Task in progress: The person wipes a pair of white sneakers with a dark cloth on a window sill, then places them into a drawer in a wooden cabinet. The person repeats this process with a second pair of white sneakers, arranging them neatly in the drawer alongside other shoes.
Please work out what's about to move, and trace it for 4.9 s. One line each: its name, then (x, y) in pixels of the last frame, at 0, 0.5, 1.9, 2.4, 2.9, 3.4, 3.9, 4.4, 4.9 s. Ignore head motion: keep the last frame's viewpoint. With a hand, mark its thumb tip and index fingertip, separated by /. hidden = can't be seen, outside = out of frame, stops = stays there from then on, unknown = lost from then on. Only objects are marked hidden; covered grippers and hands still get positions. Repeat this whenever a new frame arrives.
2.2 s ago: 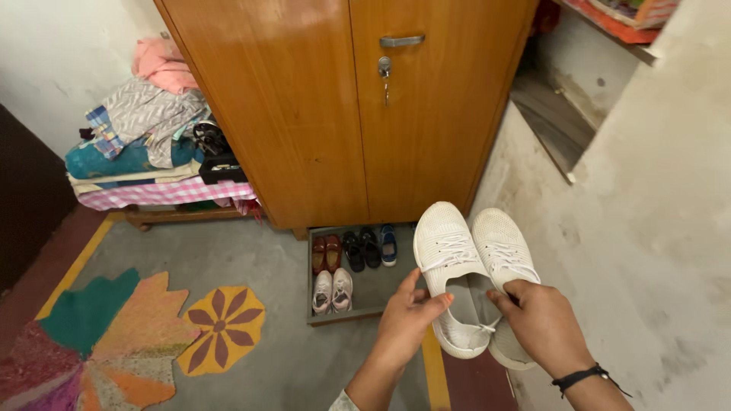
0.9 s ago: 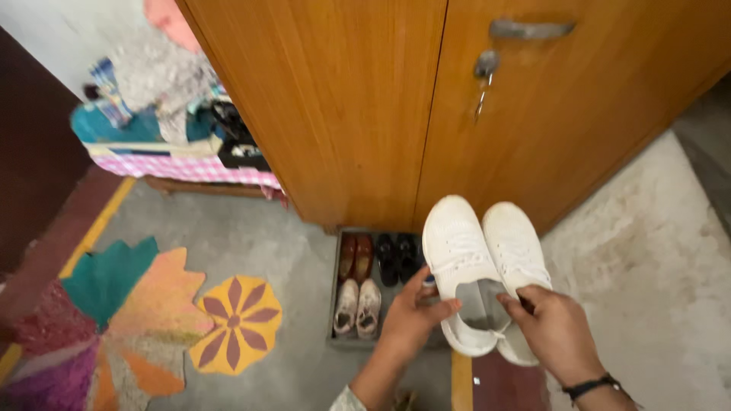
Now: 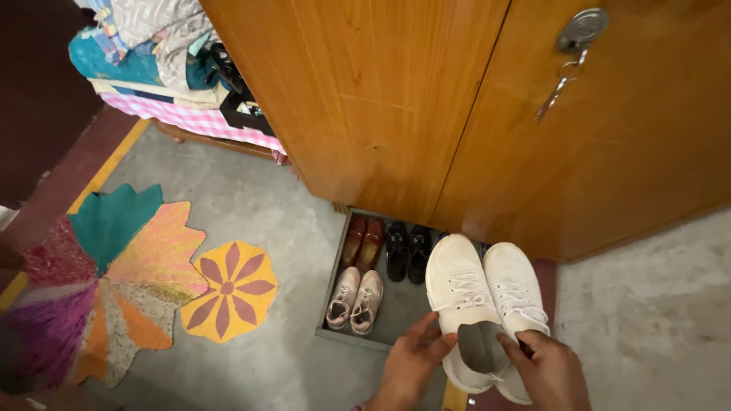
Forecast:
white lace-up sneaker: (465, 311) (448, 285) (419, 247) (411, 261) (399, 254) (410, 278) stops
white lace-up sneaker: (516, 314) (493, 286) (445, 256) (437, 265) (437, 262) (428, 253) (426, 253) (434, 285) (434, 285)
left hand: (452, 337)/(433, 315) (441, 299)/(424, 282) (414, 251)/(426, 229) (404, 254)/(409, 235) (399, 257)/(403, 252) (421, 261)/(428, 256) (420, 260)/(428, 252) (403, 245)/(409, 231) (404, 228)/(408, 205)
right hand: (503, 337)/(514, 341) (478, 306)/(490, 314) (429, 266)/(435, 265) (434, 267)/(445, 269) (431, 270)/(448, 242) (432, 267)/(439, 254) (435, 258)/(437, 234) (442, 248)/(448, 220) (439, 230)/(437, 200)

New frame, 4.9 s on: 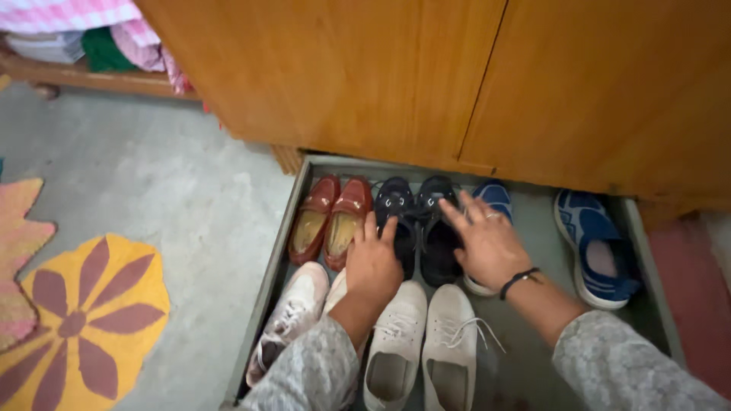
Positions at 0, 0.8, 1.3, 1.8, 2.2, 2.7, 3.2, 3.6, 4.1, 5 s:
left hand: (391, 262)/(391, 218) outside/(467, 314) unknown
right hand: (458, 256)/(444, 200) (646, 403)/(626, 238) unknown

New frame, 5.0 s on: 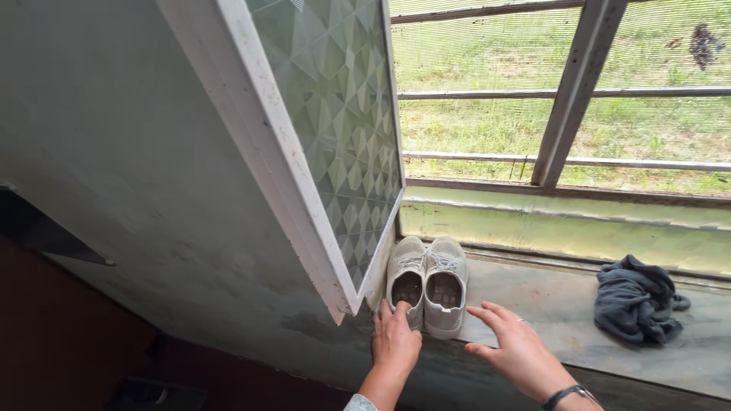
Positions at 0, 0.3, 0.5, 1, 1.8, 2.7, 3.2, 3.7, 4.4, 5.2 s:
off-white sneaker with patterned insole: (405, 281) (405, 292) (394, 308) (346, 376) outside outside outside outside outside outside
left hand: (411, 334)/(406, 306) (409, 336)/(403, 326) (393, 342)/(383, 337) (342, 401)/(329, 400) outside outside outside outside outside outside
right hand: (469, 348)/(469, 304) (444, 354)/(445, 306) (436, 353)/(437, 305) (366, 369)/(370, 373) outside/(270, 410) outside outside (139, 407)/(135, 401) (150, 404)/(147, 400) (156, 405)/(151, 401)

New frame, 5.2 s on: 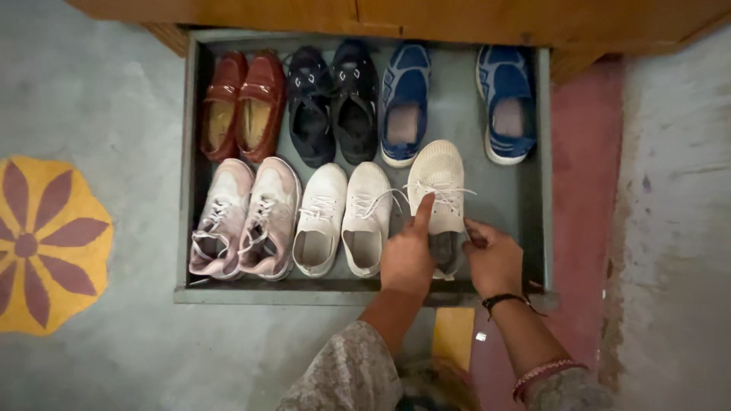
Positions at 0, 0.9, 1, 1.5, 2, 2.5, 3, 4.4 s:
off-white sneaker with patterned insole: (437, 208) (467, 274) stops
left hand: (419, 252)/(427, 192) (444, 285)/(420, 228) (451, 304)/(426, 243) outside unknown
right hand: (466, 243)/(467, 217) (456, 291)/(481, 245) (463, 316)/(503, 263) outside unknown

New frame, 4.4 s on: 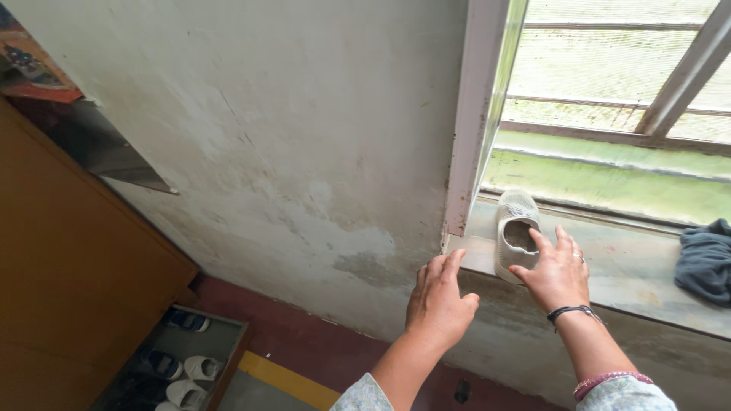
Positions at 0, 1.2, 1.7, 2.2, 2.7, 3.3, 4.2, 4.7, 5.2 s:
off-white sneaker with patterned insole: (517, 235) (463, 302) (347, 321) (232, 336) (158, 338) (162, 277) (160, 309) (189, 313) (188, 315)
left hand: (475, 298)/(459, 249) (439, 273)/(398, 252) (330, 300)/(295, 298) (225, 325)/(188, 330) (163, 338)/(132, 326) (156, 290)/(121, 286) (162, 323)/(131, 321) (188, 326)/(164, 323) (194, 327)/(170, 325)
right hand: (512, 268)/(534, 229) (481, 304)/(486, 282) (375, 335)/(386, 316) (255, 373)/(262, 350) (150, 381)/(158, 366) (185, 279)/(182, 268) (191, 309)/(178, 299) (214, 311)/(204, 304) (210, 313)/(197, 306)

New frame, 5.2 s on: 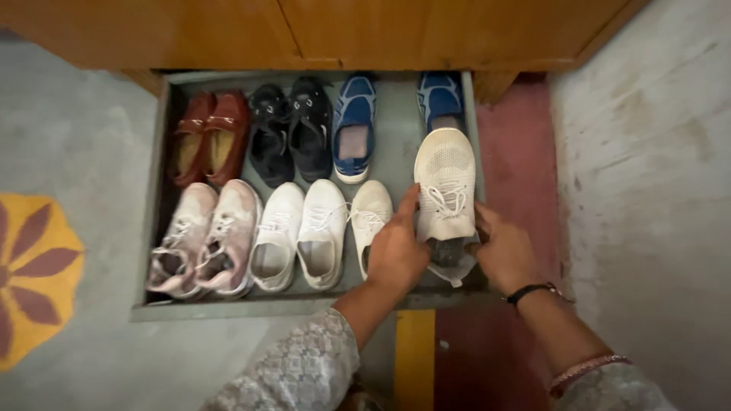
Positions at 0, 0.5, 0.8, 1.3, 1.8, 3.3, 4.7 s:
off-white sneaker with patterned insole: (371, 226) (371, 226) (371, 226) (371, 226) (371, 226) (397, 251) (423, 260)
off-white sneaker with patterned insole: (447, 204) (436, 228) (434, 238) (437, 241) (439, 243) (447, 244) (472, 266)
blue slip-on shoe: (354, 129) (354, 129) (354, 129) (354, 129) (354, 129) (354, 129) (378, 143)
left hand: (429, 245)/(414, 184) (421, 255)/(405, 211) (425, 258)/(408, 224) (429, 263)/(410, 215) (430, 257)/(422, 214) (397, 263)/(389, 213) (381, 178)/(379, 171)
right hand: (468, 250)/(472, 202) (459, 244)/(459, 234) (463, 247)/(458, 239) (467, 251)/(459, 240) (465, 247)/(454, 219) (466, 267)/(471, 264) (472, 212)/(480, 172)

